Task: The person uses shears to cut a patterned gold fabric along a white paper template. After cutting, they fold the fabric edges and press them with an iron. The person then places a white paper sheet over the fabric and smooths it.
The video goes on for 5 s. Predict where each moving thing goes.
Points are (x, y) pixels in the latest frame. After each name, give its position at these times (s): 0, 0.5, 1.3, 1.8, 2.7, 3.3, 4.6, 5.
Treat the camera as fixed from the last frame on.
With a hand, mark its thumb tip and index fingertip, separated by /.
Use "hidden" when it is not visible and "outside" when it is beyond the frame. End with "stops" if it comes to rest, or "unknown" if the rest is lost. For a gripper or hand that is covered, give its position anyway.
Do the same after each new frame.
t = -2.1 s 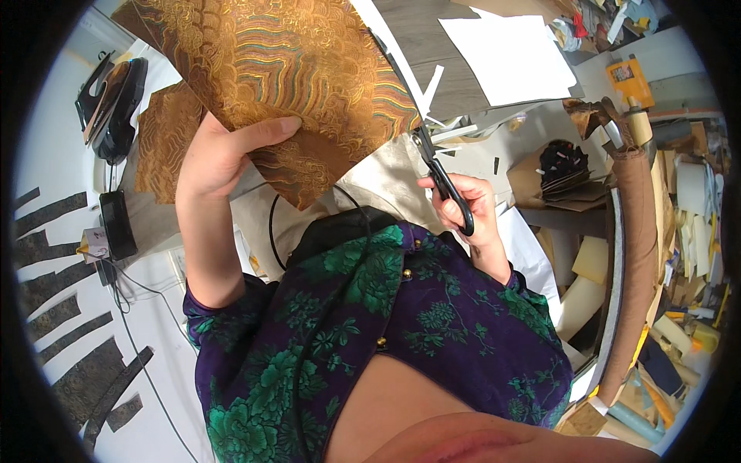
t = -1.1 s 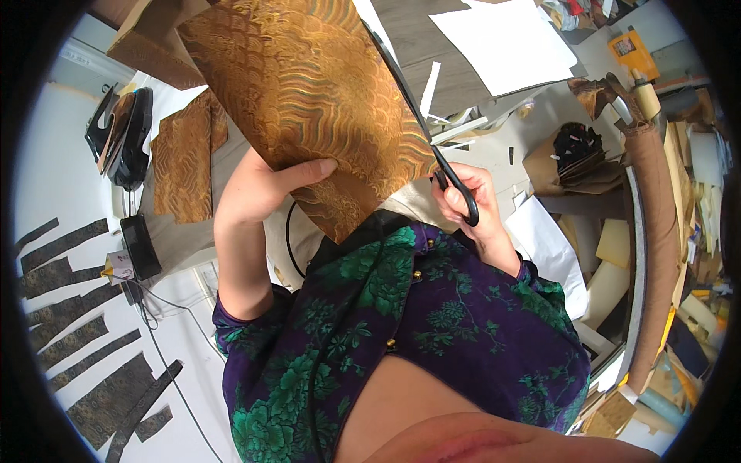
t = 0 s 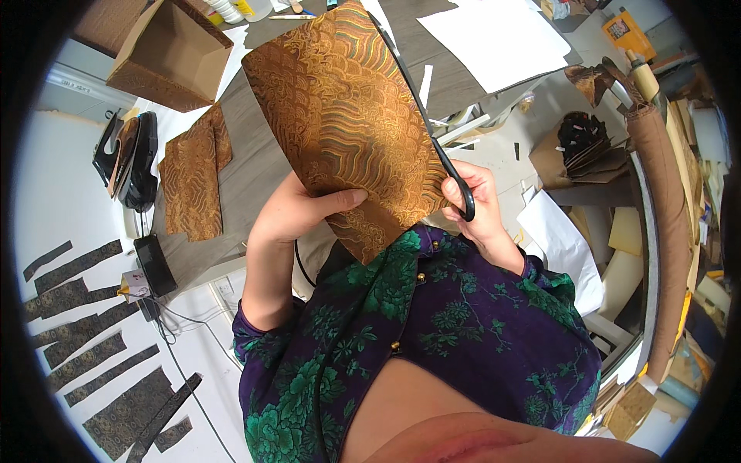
black shears: (433, 139) (442, 120) (554, 101) (407, 43) stops
gold patterned fabric piece: (345, 127) (350, 130) (260, 117) (265, 115) (298, 143) (269, 163) (295, 133) (283, 131)
white backing paper sheet: hidden hidden hidden hidden hidden (330, 134) (491, 113) (523, 175)
left hand: (359, 196)/(359, 162) (348, 190)/(351, 154) (473, 144)/(474, 134) (282, 156)/(278, 130) (310, 193)/(300, 166) (329, 148)/(326, 136) (226, 148)/(228, 137) (223, 128)/(218, 123)
right hand: (442, 181)/(425, 162) (456, 167)/(436, 152) (536, 151)/(541, 130) (432, 65)/(438, 46) (377, 110)/(374, 112) (336, 130)/(333, 133) (545, 136)/(547, 140) (538, 208)/(541, 209)

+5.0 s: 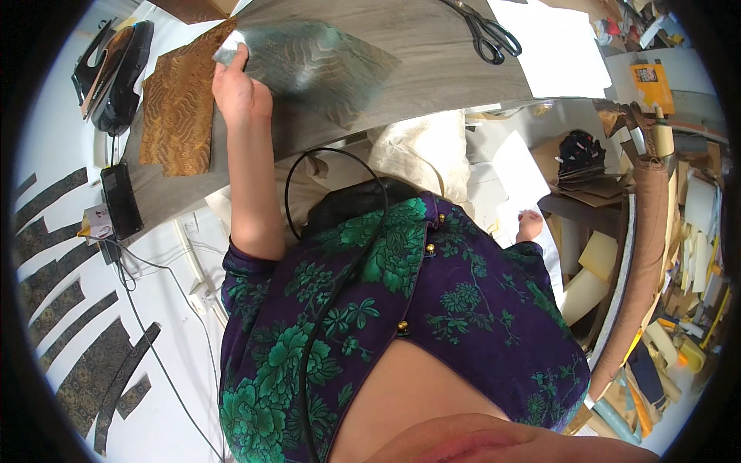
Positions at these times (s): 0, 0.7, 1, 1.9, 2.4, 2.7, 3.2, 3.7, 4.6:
gold patterned fabric piece: (310, 66) (329, 14) (351, 22) stops
gold patterned fabric piece: (179, 110) (179, 110) (171, 121) (293, 110) (340, 72) (331, 51) (256, 40) (345, 37) (363, 34)
gold patterned fabric piece: hidden hidden hidden (171, 109) (171, 109) (171, 109) (171, 109) (171, 109) (273, 110)
white backing paper sheet: hidden hidden hidden (365, 89) (371, 73) (402, 60) (535, 131) (514, 210) hidden
left hand: (237, 47)/(230, 41) (395, 32)/(372, 1) (220, 77)/(209, 65) (361, 111)/(354, 76) (321, 72)/(335, 73) (274, 51)/(287, 45) (179, 38)/(196, 15) (353, 35)/(352, 26) (340, 131)/(325, 118)
right hand: (527, 209)/(529, 210) (553, 135)/(562, 132) (444, 83)/(447, 75) (369, 89)/(364, 88) (381, 78)/(383, 83) (450, 73)/(451, 82) (549, 171)/(551, 177) (516, 221)/(522, 222) (376, 91)/(374, 93)

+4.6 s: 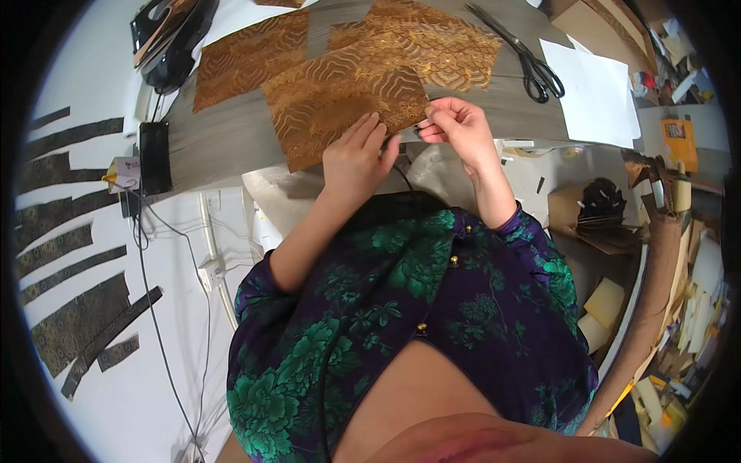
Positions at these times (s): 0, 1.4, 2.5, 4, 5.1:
gold patterned fabric piece: (446, 21) (460, 34) hidden hidden hidden
gold patterned fabric piece: (428, 52) (419, 39) (353, 18) stops
gold patterned fabric piece: (342, 102) (422, 113) (397, 106) (392, 90) (393, 92)
left hand: (392, 137)/(382, 122) (420, 11)/outside (436, 102)/(440, 105) (455, 112)/(454, 108) (453, 115)/(461, 107)
right hand: (431, 107)/(428, 108) (493, 148)/(488, 147) (465, 119)/(461, 118) (481, 109)/(482, 99) (491, 121)/(490, 113)

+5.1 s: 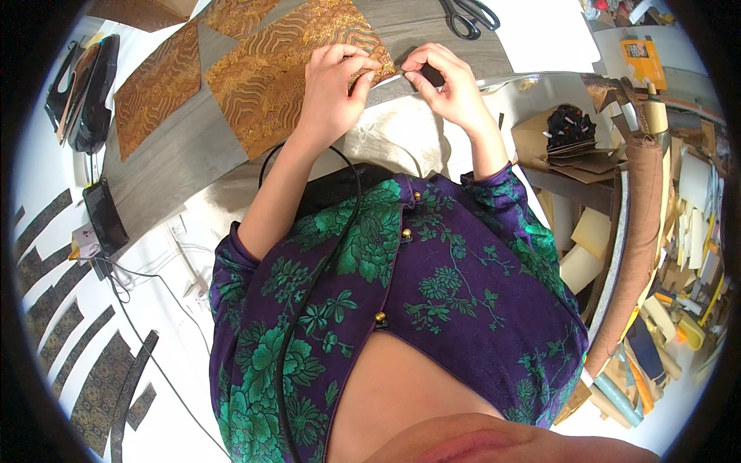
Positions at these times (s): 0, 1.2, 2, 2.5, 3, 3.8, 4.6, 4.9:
black and copper cordless iron: (70, 88) (57, 128) (185, 71) (342, 64) (342, 72) (360, 51) (407, 35) (397, 31)
gold patterned fabric piece: (292, 76) (247, 104) (247, 104) (247, 104) (247, 104) (247, 104) (266, 84) (293, 82)
left hand: (370, 79)/(376, 67) (310, 103)/(293, 68) (254, 102)/(247, 81) (247, 105)/(243, 82) (246, 105)/(241, 84) (249, 105)/(242, 85) (250, 66)/(245, 49) (263, 19)/outside

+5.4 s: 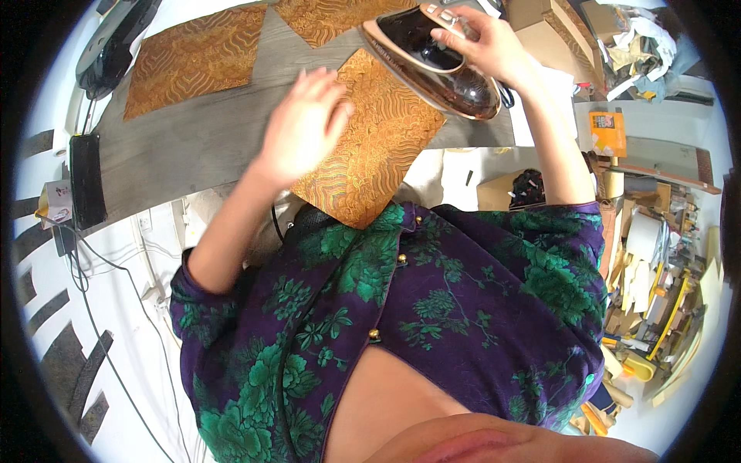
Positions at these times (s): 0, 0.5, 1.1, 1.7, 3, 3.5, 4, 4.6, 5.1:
black and copper cordless iron: (434, 60) (420, 43) (394, 45) (380, 52) (314, 113) (316, 130) (350, 131) (372, 121) (372, 75)
gold patterned fabric piece: (365, 139) (364, 95) (357, 103) stops
left hand: (342, 100)/(334, 79) (330, 82)/(322, 66) (328, 135)/(319, 113) (335, 154)/(327, 133) (209, 148)/(199, 138) (235, 127)/(245, 109) (277, 107)/(292, 91) (283, 116)/(287, 91) (310, 136)/(280, 89)
right hand: (429, 52)/(425, 21) (478, 29)/(488, 17) (395, 42)/(406, 17) (375, 46)/(386, 16) (312, 84)/(329, 49) (330, 123)/(332, 79) (357, 129)/(361, 84) (395, 123)/(405, 84) (382, 88)/(405, 53)

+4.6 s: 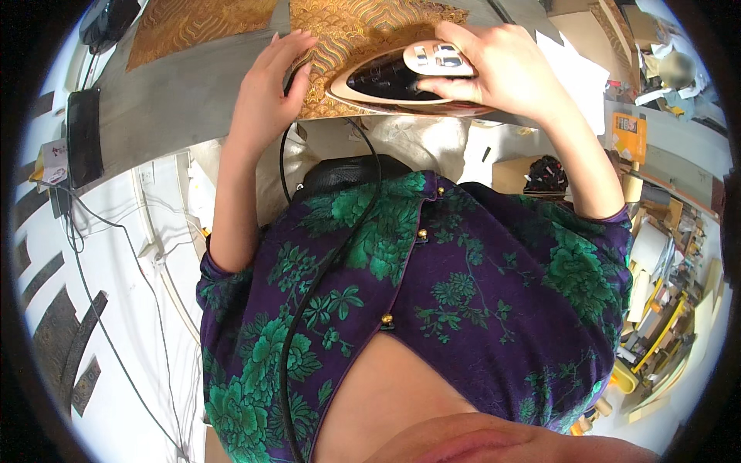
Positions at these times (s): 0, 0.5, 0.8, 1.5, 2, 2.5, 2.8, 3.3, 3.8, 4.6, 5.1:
black and copper cordless iron: (408, 79) (414, 26) (418, 13) (471, 15) (468, 78) (531, 114) hidden hidden hidden hidden hidden
gold patterned fabric piece: (359, 44) (359, 44) (359, 44) (359, 44) (359, 44) (359, 44) (395, 40) (424, 57) (424, 57) (414, 38) (381, 54)
left hand: (304, 64)/(312, 38) (333, 88)/(304, 35) (339, 94)/(308, 34) (340, 93)/(327, 40) (329, 91)/(323, 40) (336, 84)/(330, 41) (406, 128)/(408, 68) (444, 158)/(453, 102) (457, 162)/(465, 123) (423, 105)/(427, 87) (287, 61)/(300, 46)
right hand: (433, 85)/(448, 45) (425, 44)/(454, 11) (432, 24)/outside outside (459, 36)/(481, 9) (552, 124)/(571, 90) (531, 36)/outside unknown

